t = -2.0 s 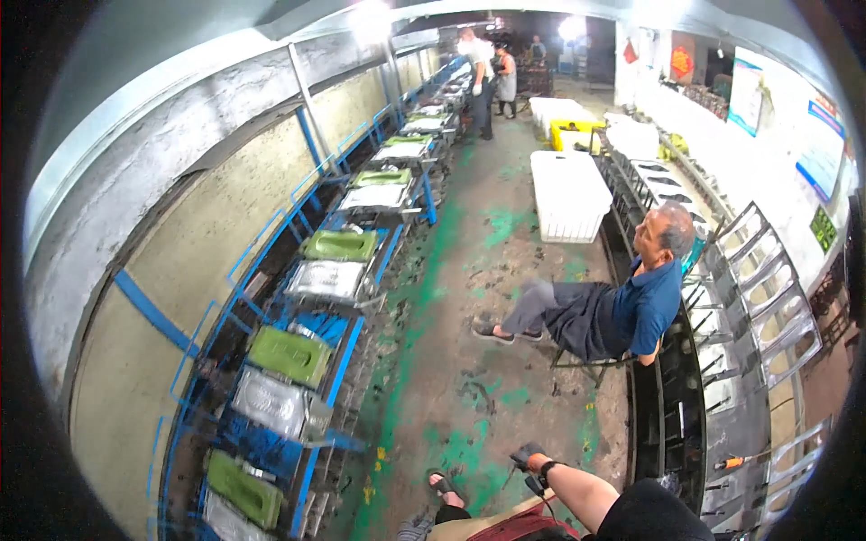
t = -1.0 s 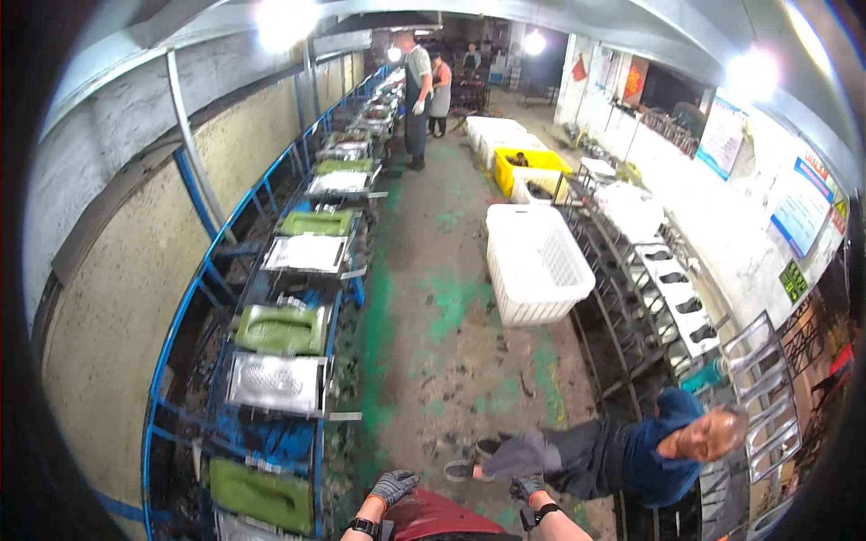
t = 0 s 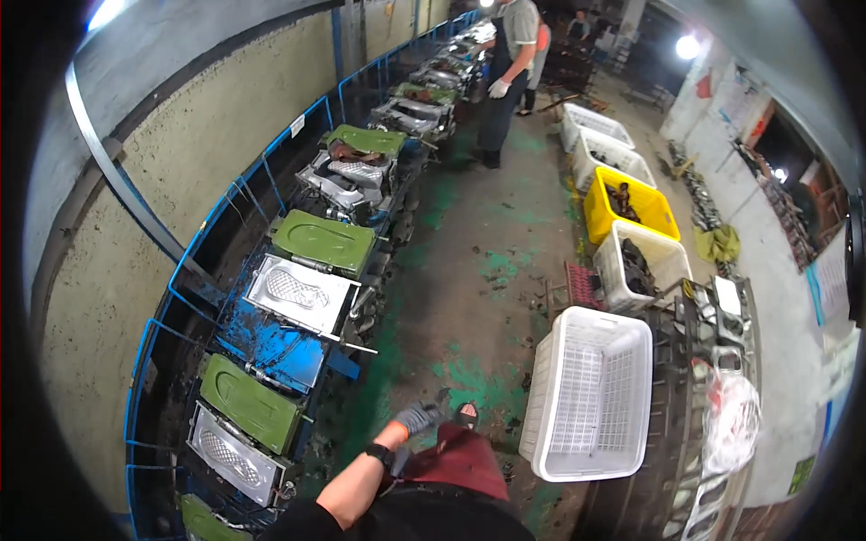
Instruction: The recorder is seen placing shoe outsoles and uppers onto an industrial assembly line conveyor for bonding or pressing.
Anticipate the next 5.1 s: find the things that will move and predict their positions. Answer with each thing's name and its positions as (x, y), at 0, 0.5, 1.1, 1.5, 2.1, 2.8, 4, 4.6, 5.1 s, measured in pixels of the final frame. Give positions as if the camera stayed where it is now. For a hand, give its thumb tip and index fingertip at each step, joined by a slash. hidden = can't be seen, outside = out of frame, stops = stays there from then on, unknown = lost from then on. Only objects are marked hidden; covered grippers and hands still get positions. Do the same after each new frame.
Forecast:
brown sandal upper with dark insole: (355, 154) (355, 154) (369, 143) (345, 138) (366, 181) (360, 157) (357, 155) (353, 151) (348, 155)
quilted silver shoe last: (355, 173) (355, 173) (355, 173) (347, 175) (379, 205) (365, 174) hidden hidden hidden
hinged silver mold frame: (341, 184) (341, 184) (341, 184) (341, 184) (341, 184) (341, 184) (352, 157) (346, 130) (346, 130)
left hand: (446, 414)/(442, 407) (404, 216)/(396, 216) (392, 130)/(388, 133) (357, 130)/(337, 143) (359, 168)/(354, 180) (333, 141)/(328, 152) (407, 157)/(370, 162) (356, 122)/(336, 123) (349, 122)/(325, 122)
right hand: (507, 487)/(510, 486) (511, 245)/(511, 249) (390, 134)/(387, 128) (359, 113)/(366, 116) (395, 151)/(395, 161) (359, 136)/(361, 139) (345, 140)/(335, 144) (407, 144)/(379, 133) (404, 142)/(382, 136)

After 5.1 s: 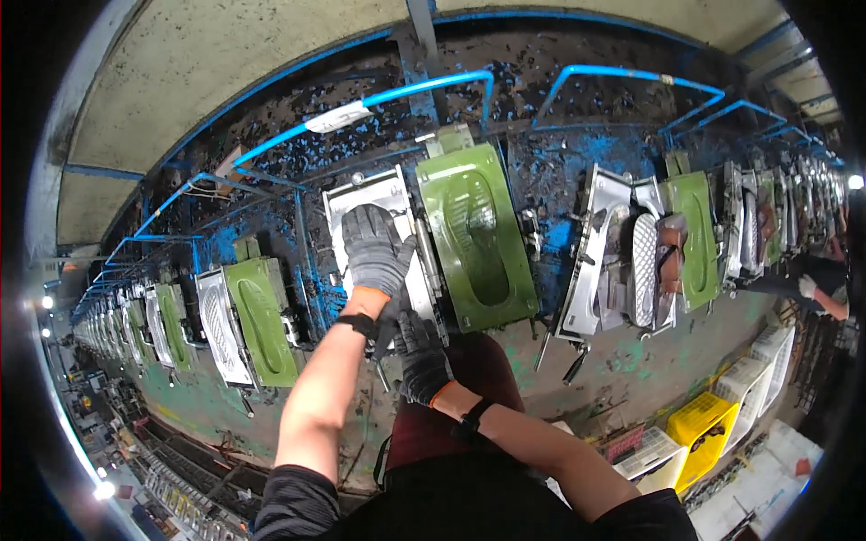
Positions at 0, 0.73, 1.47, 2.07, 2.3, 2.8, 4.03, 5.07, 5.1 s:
brown sandal upper with dark insole: (377, 264) (376, 266) (385, 264) (389, 268) (393, 265) (379, 267) (429, 268) stops
brown sandal upper with dark insole: (671, 254) (671, 254) (671, 254) (671, 254) (671, 254) (671, 254) (664, 245) (605, 274) (605, 276)
quilted silver shoe last: (644, 268) (644, 268) (644, 268) (644, 268) (644, 268) (644, 268) (644, 259) (619, 283) (619, 285)
hinged silver mold frame: (382, 260) (382, 260) (382, 260) (387, 265) (390, 264) (380, 263) (423, 265) stops
left hand: (411, 239)/(376, 204) (418, 249)/(385, 212) (395, 243)/(377, 221) (416, 248)/(386, 215) (306, 238)/(307, 242) (371, 241)/(364, 221) (654, 275)/(646, 265) (620, 324)/(613, 298) (620, 325)/(612, 301)
right hand: (402, 364)/(399, 324) (395, 380)/(398, 326) (395, 382)/(399, 331) (423, 373)/(423, 363) (433, 376)/(436, 363) (435, 374)/(427, 361) (664, 292)/(672, 282) (605, 331)/(598, 324) (607, 334)/(599, 327)

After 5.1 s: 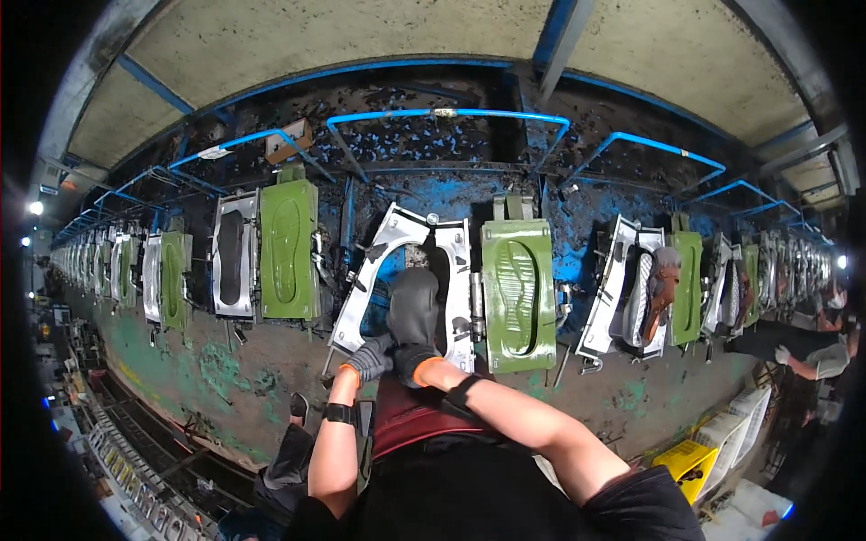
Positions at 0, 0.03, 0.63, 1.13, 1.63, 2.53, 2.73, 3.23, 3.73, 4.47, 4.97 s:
brown sandal upper with dark insole: (414, 311) (414, 313) (432, 291) (431, 296) (424, 304) (431, 301) (433, 295) (433, 302) (426, 303) stops
hinged silver mold frame: (406, 287) (406, 287) (406, 287) (406, 287) (394, 295) (431, 297) (431, 297) (430, 299) (423, 301) (438, 302) (438, 302)
left hand: (406, 359)/(409, 334) (405, 360)/(408, 336) (422, 268)/(423, 261) (414, 313)/(411, 294) (346, 370)/(338, 354) (458, 289)/(451, 259) (450, 290)/(447, 259) (466, 301)/(451, 257) (369, 252)/(365, 245) (529, 340)/(525, 317) (650, 345)/(648, 338)
right hand: (399, 363)/(399, 356) (401, 367)/(400, 359) (442, 286)/(453, 286) (432, 288)/(431, 277) (412, 309)/(406, 298) (418, 382)/(437, 340) (420, 391)/(434, 343) (420, 414)/(429, 400) (437, 414)/(436, 391) (516, 398)/(511, 387) (648, 329)/(657, 314)

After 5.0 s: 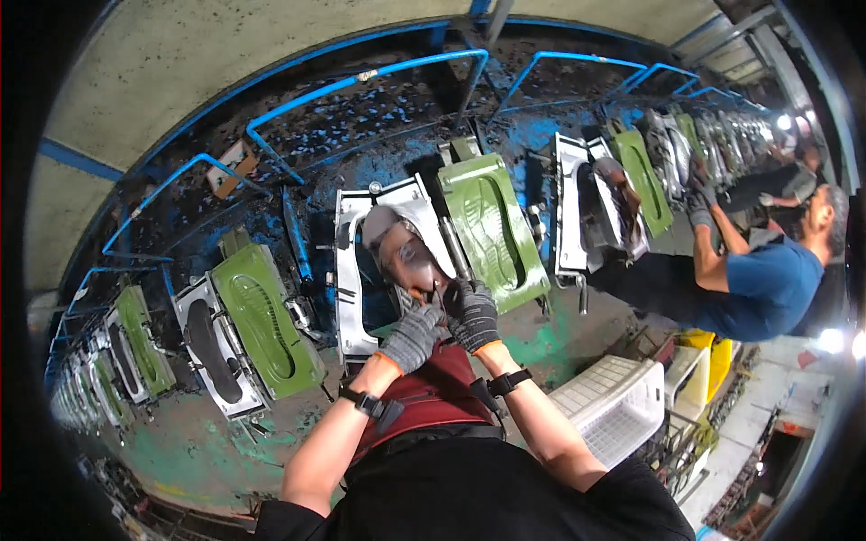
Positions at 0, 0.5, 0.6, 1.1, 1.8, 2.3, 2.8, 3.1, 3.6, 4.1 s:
brown sandal upper with dark insole: (403, 254) (427, 216) (425, 201) (389, 308) (410, 258) (398, 272) (410, 269) (416, 261) (410, 272) (408, 272)
quilted silver shoe last: (402, 277) (398, 280) (404, 287) (389, 321) hidden hidden hidden hidden hidden hidden
hinged silver mold frame: (388, 270) (388, 270) (388, 270) (388, 270) (388, 270) (388, 270) (410, 268) (416, 267) stops
left hand: (441, 328)/(438, 319) (407, 265)/(394, 239) (413, 275)/(394, 256) (373, 303)/(374, 299) (390, 241)/(378, 245) (410, 327)/(388, 307) (411, 375)/(381, 341) (399, 294)/(371, 271) (429, 247)/(410, 220) (443, 258)/(412, 222)
right hand: (448, 302)/(456, 280) (446, 249)/(459, 257) (439, 231)/(454, 239) (397, 326)/(403, 316) (437, 276)/(444, 271) (381, 293)/(376, 288) (415, 290)/(393, 272) (420, 316)/(412, 280) (437, 351)/(432, 309) (448, 382)/(443, 350)

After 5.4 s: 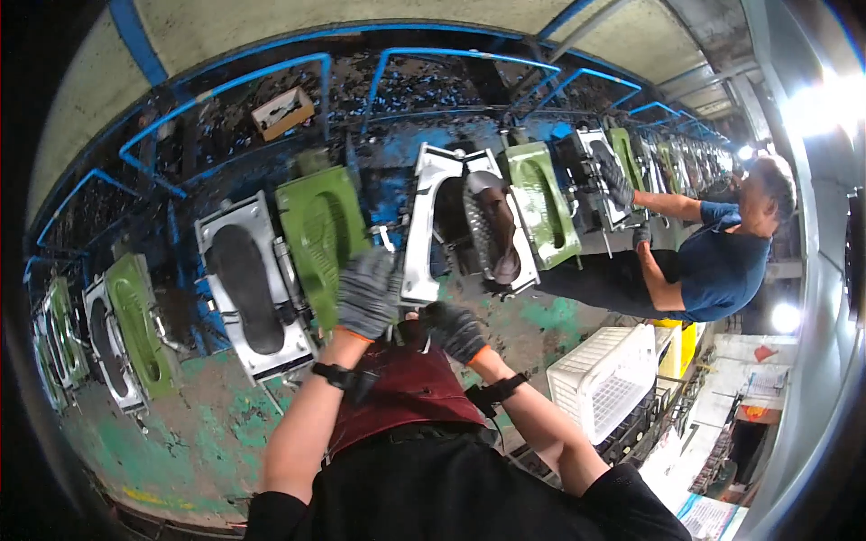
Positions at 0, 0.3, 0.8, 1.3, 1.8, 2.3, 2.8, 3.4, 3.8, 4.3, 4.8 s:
brown sandal upper with dark insole: (495, 219) (486, 214) (512, 191) (442, 216) (470, 244) (478, 222) (475, 225) (482, 227) (477, 220) (497, 221) (484, 221)
quilted silver shoe last: (478, 230) (478, 230) (473, 227) (462, 262) hidden hidden hidden hidden hidden hidden hidden
hinged silver mold frame: (463, 223) (463, 223) (463, 223) (463, 223) (463, 223) (463, 223) (463, 223) (485, 227) stops
left hand: (392, 278)/(388, 255) (485, 275)/(487, 264) (479, 210)/(453, 196) (450, 294)/(453, 274) (454, 242)/(446, 234) (459, 218)/(449, 220) (473, 283)/(455, 261) (495, 316)/(476, 281) (487, 284)/(485, 272) (491, 201)/(478, 182) (516, 223)/(496, 182)
right hand: (419, 323)/(425, 317) (511, 272)/(525, 256) (526, 214)/(530, 216) (439, 270)/(434, 262) (478, 246)/(477, 240) (497, 240)/(497, 240) (463, 243)/(455, 239) (482, 238)/(464, 228) (506, 280)/(494, 254) (502, 309)/(503, 263) (499, 310)/(503, 260)

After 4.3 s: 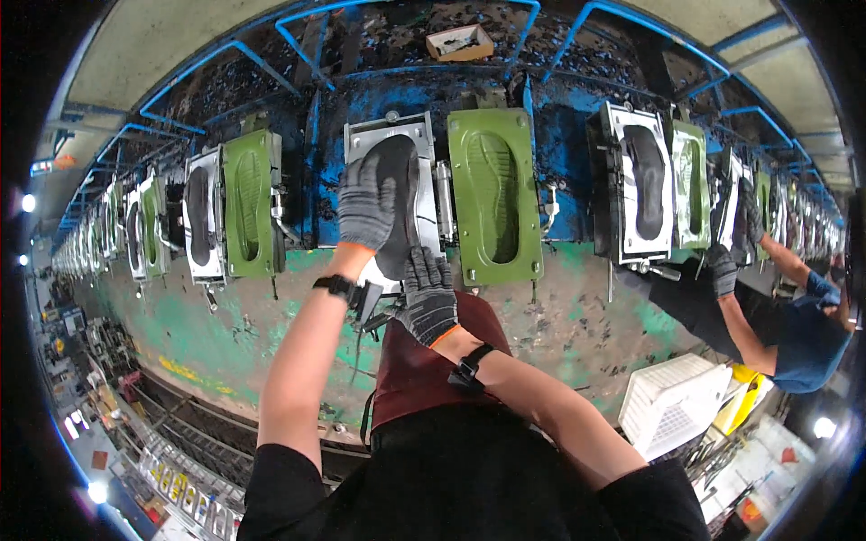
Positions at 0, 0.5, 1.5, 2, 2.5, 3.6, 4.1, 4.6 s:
brown sandal upper with dark insole: (392, 206) (400, 204) (397, 207) (404, 210) (416, 216) (416, 216) hidden hidden
hinged silver mold frame: (392, 203) (392, 203) (392, 203) (407, 211) (398, 208) (698, 230) hidden hidden
left hand: (389, 180)/(376, 156) (437, 214)/(417, 159) (434, 205)/(412, 157) (433, 202)/(413, 155) (350, 214)/(368, 219) (689, 362)/(683, 355) (735, 391)/(729, 387) (778, 333)/(775, 333)
right hand: (387, 308)/(406, 258) (378, 307)/(405, 254) (395, 322)/(407, 277) (434, 328)/(419, 311) (421, 329)/(411, 308) (661, 416)/(654, 416) (712, 481)/(703, 484) (728, 402)/(724, 404)

